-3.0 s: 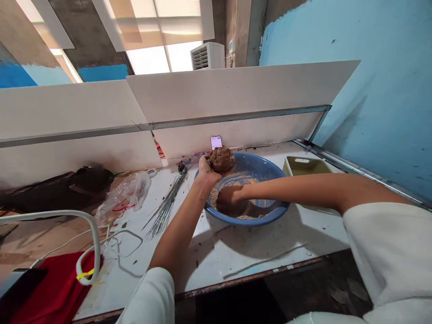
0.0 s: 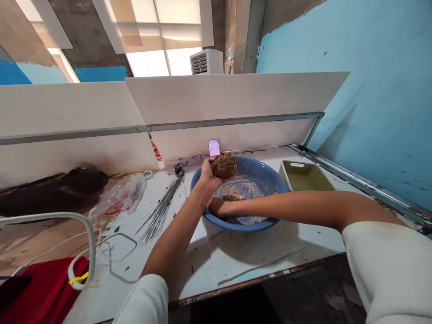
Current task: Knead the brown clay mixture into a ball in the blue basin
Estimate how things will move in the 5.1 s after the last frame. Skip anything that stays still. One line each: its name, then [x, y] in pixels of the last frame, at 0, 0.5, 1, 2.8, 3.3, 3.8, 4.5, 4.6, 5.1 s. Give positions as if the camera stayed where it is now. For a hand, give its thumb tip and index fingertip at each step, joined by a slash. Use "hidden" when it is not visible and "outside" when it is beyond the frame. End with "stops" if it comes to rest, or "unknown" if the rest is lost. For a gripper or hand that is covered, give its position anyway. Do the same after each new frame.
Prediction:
brown clay ball: [224, 166] [220, 164] [221, 166] [228, 169] [224, 178] [223, 176] [227, 172] [227, 172] [221, 174]

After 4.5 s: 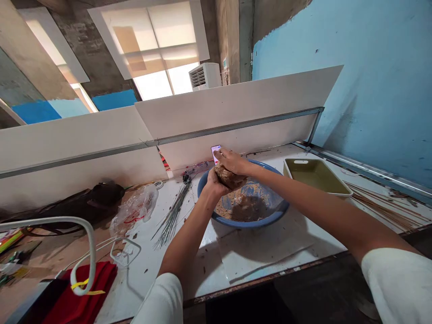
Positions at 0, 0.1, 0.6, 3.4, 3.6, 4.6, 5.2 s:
brown clay ball: [230, 176] [230, 175] [224, 178] [222, 172] [231, 172] [223, 172] [221, 173]
right hand: [214, 152]/[215, 158] [217, 147]/[217, 159] [206, 170]/[212, 171] [212, 156]/[218, 169] [222, 150]/[231, 167] [211, 150]/[216, 163] [207, 158]/[216, 167]

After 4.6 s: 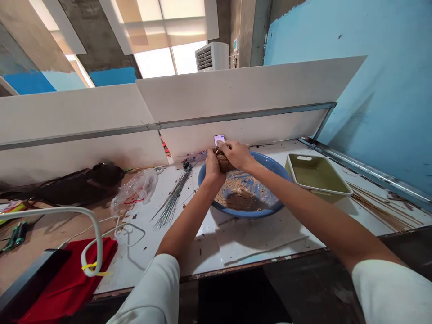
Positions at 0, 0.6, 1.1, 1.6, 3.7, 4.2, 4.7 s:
brown clay ball: [225, 161] [223, 162] [238, 164] [234, 174] [239, 172] [236, 163] [245, 167]
right hand: [215, 137]/[218, 152] [211, 145]/[219, 156] [236, 171]/[235, 162] [229, 177]/[231, 168] [240, 165]/[235, 168] [239, 151]/[232, 158] unknown

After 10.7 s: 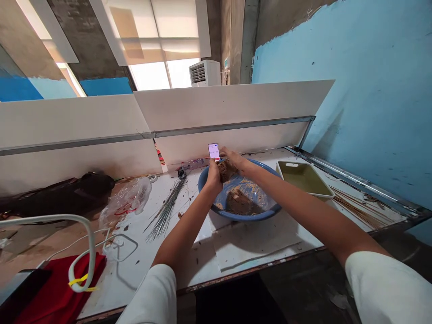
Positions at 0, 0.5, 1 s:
brown clay ball: [227, 168] [217, 171] [223, 169]
right hand: [217, 143]/[217, 157] [203, 158]/[213, 169] [211, 158]/[214, 159]

